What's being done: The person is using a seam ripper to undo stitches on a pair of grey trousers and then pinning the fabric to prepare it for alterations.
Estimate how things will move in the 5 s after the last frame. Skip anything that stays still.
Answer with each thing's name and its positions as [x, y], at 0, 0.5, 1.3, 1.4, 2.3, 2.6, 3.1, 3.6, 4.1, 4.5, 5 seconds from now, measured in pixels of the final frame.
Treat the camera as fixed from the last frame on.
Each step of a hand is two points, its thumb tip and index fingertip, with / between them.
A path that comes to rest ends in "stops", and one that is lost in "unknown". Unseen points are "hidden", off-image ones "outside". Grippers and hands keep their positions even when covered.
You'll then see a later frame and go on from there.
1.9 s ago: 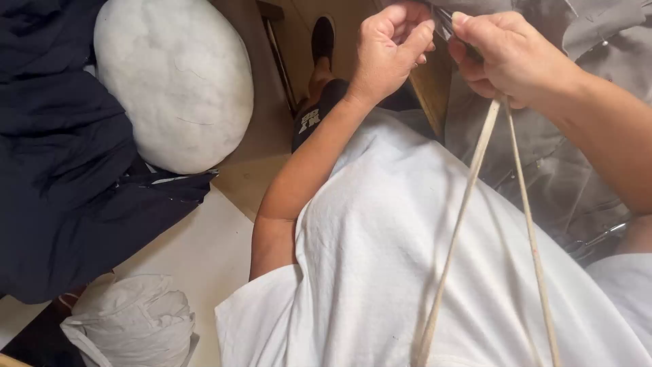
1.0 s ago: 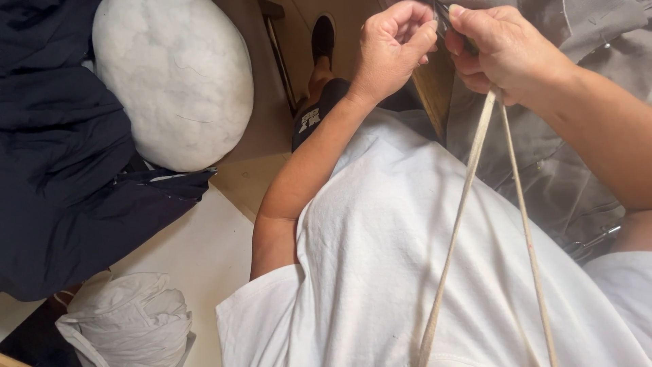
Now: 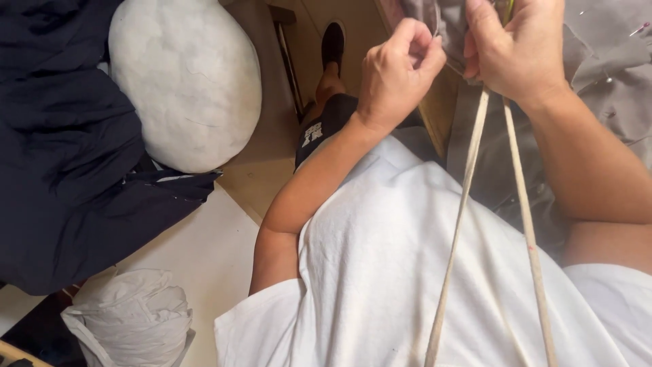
grey trousers with pins: [593, 56] [587, 48] [579, 75] [577, 75] [579, 72] [576, 72] [580, 62] [578, 70] [576, 72] [575, 71] [583, 64]
green-handled thread snips: [504, 18] [456, 47] [454, 57] [451, 57] [455, 56] [460, 53] [462, 48] [451, 54] [453, 54] [447, 50] [459, 43]
left hand: [438, 42]/[424, 51] [431, 49]/[424, 51] [439, 47]/[435, 51] [437, 48]/[433, 51] [431, 46]/[428, 53] [430, 47]/[425, 54] [427, 33]/[420, 36] [429, 36]/[417, 46] [425, 39]/[419, 42] [428, 33]/[425, 38] [429, 33]/[425, 39]
right hand: outside/[479, 47] [464, 39]/[453, 80] [454, 42]/[465, 85] [451, 43]/[462, 84] [451, 36]/[460, 76] [449, 29]/[458, 67] [448, 25]/[458, 60] [449, 31]/[454, 72] [448, 31]/[457, 69] [447, 25]/[459, 68] [458, 17]/[461, 60]

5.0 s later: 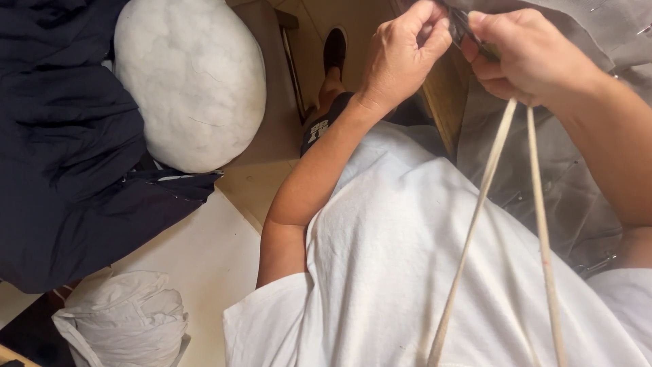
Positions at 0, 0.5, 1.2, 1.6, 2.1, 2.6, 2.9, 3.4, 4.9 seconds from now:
grey trousers with pins: [599, 56] [596, 59] [598, 59] [608, 44] [608, 48] [618, 54] [610, 49] [608, 38] [596, 48]
green-handled thread snips: [474, 39] [468, 36] [487, 13] [500, 4] [501, 7] outside [507, 9] [479, 39] [475, 35]
left hand: [446, 27]/[442, 33] [445, 24]/[445, 31] [438, 32]/[444, 29] [446, 26]/[445, 32] [451, 24]/[443, 36] [455, 28]/[449, 38] [458, 21]/[447, 36] stops
right hand: [473, 13]/[476, 55] [468, 16]/[473, 55] [456, 22]/[472, 17] [460, 18]/[471, 8] [462, 22]/[471, 2] outside/[493, 10] [483, 6]/outside [491, 22]/[473, 73] [480, 13]/[469, 62]

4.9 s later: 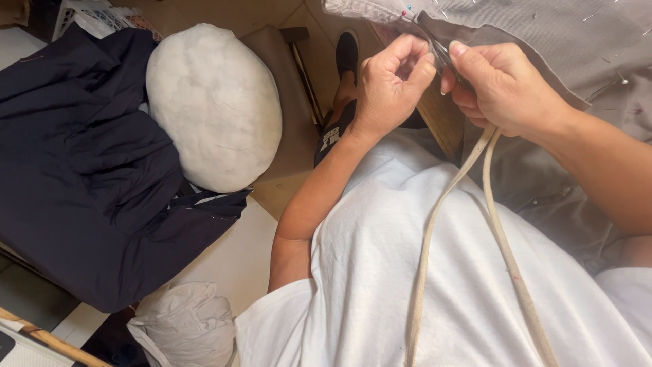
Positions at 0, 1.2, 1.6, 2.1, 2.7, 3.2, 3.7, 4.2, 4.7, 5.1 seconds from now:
grey trousers with pins: [570, 73] [571, 75] [573, 72] [571, 69] [578, 59] [568, 72] [575, 63] [570, 70] [570, 65] [567, 64]
green-handled thread snips: [451, 64] [447, 61] [448, 59] [446, 57] [457, 58] [440, 48] [450, 49] [443, 42] stops
left hand: [429, 57]/[422, 73] [430, 58]/[423, 71] [428, 60]/[419, 74] [427, 59]/[420, 73] [421, 44]/[418, 54] [424, 45]/[422, 56] [423, 45]/[421, 55] [426, 40]/[425, 53] [427, 39]/[428, 48] [429, 40]/[433, 46]
right hand: [453, 44]/[449, 89] [447, 49]/[453, 91] [449, 40]/[450, 85] [444, 37]/[455, 80] [448, 30]/[456, 76] [442, 48]/[446, 71] [450, 34]/[453, 81] [443, 34]/[451, 69] [447, 25]/[453, 69] [447, 20]/[454, 67]

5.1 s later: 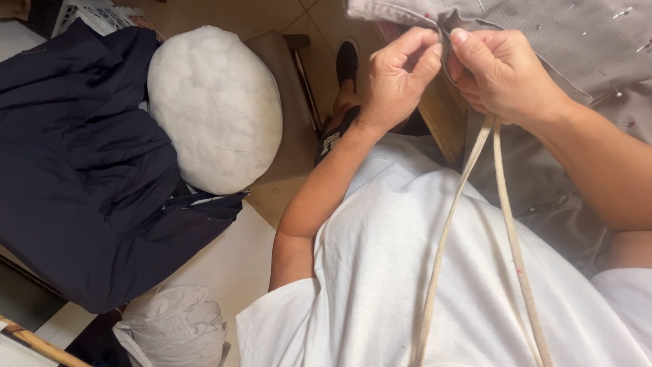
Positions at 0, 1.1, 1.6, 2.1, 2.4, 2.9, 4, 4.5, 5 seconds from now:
grey trousers with pins: [570, 74] [574, 71] [570, 79] [568, 79] [568, 79] [567, 80] [567, 112] [578, 120] [600, 139]
green-handled thread snips: [453, 47] [458, 56] [446, 47] [447, 47] [446, 46] [444, 47] [456, 163] [451, 175] [451, 175]
left hand: [438, 47]/[442, 53] [427, 43]/[424, 54] [429, 43]/[430, 48] [432, 42]/[436, 47] [429, 45]/[432, 49] [426, 46]/[432, 54] [413, 60]/[418, 52] [416, 65]/[416, 68] [459, 87]/[451, 96]
right hand: [455, 30]/[460, 75] [448, 28]/[456, 74] [451, 46]/[452, 71] [451, 38]/[457, 79] [450, 37]/[455, 77] [448, 37]/[454, 76] [444, 153]/[456, 126] [447, 62]/[455, 49] [480, 86]/[491, 71]

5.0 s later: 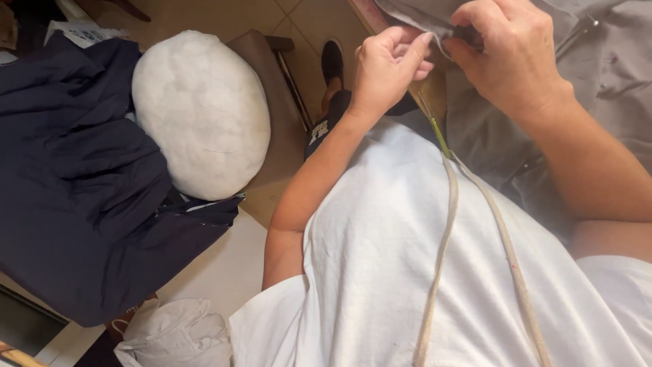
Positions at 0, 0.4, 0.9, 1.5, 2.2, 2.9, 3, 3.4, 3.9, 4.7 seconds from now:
grey trousers with pins: [581, 71] [592, 81] [607, 82] [606, 85] [552, 119] [585, 113] [587, 114] [590, 111] [621, 103] [610, 81]
green-handled thread snips: [435, 128] [435, 128] [435, 128] [435, 128] [435, 128] [449, 151] [456, 141] [485, 162] [513, 87] [492, 63]
left hand: [431, 38]/[425, 51] [433, 47]/[433, 60] [451, 51]/[444, 60] [453, 57]/[443, 67] [464, 54]/[446, 67] [459, 34]/[466, 27] [456, 41]/[473, 34] [470, 37]/[469, 39] [477, 33]/[475, 32] [482, 26]/[479, 29]
right hand: [455, 41]/[462, 21] [457, 49]/[467, 35] [480, 38]/[475, 46] [466, 41]/[467, 41] unknown

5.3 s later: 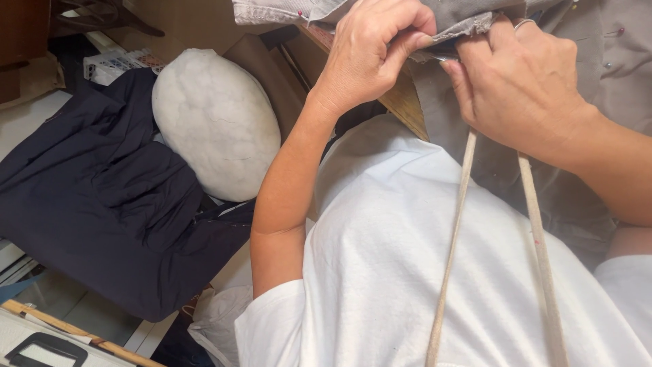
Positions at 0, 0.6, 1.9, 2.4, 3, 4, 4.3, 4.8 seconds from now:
grey trousers with pins: [593, 73] [600, 73] [603, 73] [602, 71] [607, 50] [608, 38] stops
green-handled thread snips: [453, 61] [456, 60] [455, 60] [450, 58] [445, 57] [442, 48] stops
left hand: [424, 33]/[420, 38] [428, 33]/[422, 39] [425, 30]/[421, 37] [421, 24]/[420, 34] [419, 20]/[415, 32] [412, 5]/[410, 13] [412, 4]/[410, 13] [407, 1]/[409, 4]
right hand: [448, 63]/[477, 57] [452, 64]/[476, 49] [452, 66]/[471, 44] [446, 63]/[465, 42] [441, 62]/[455, 45] [441, 56]/[464, 54] [443, 54]/[463, 48] [444, 55]/[475, 45]

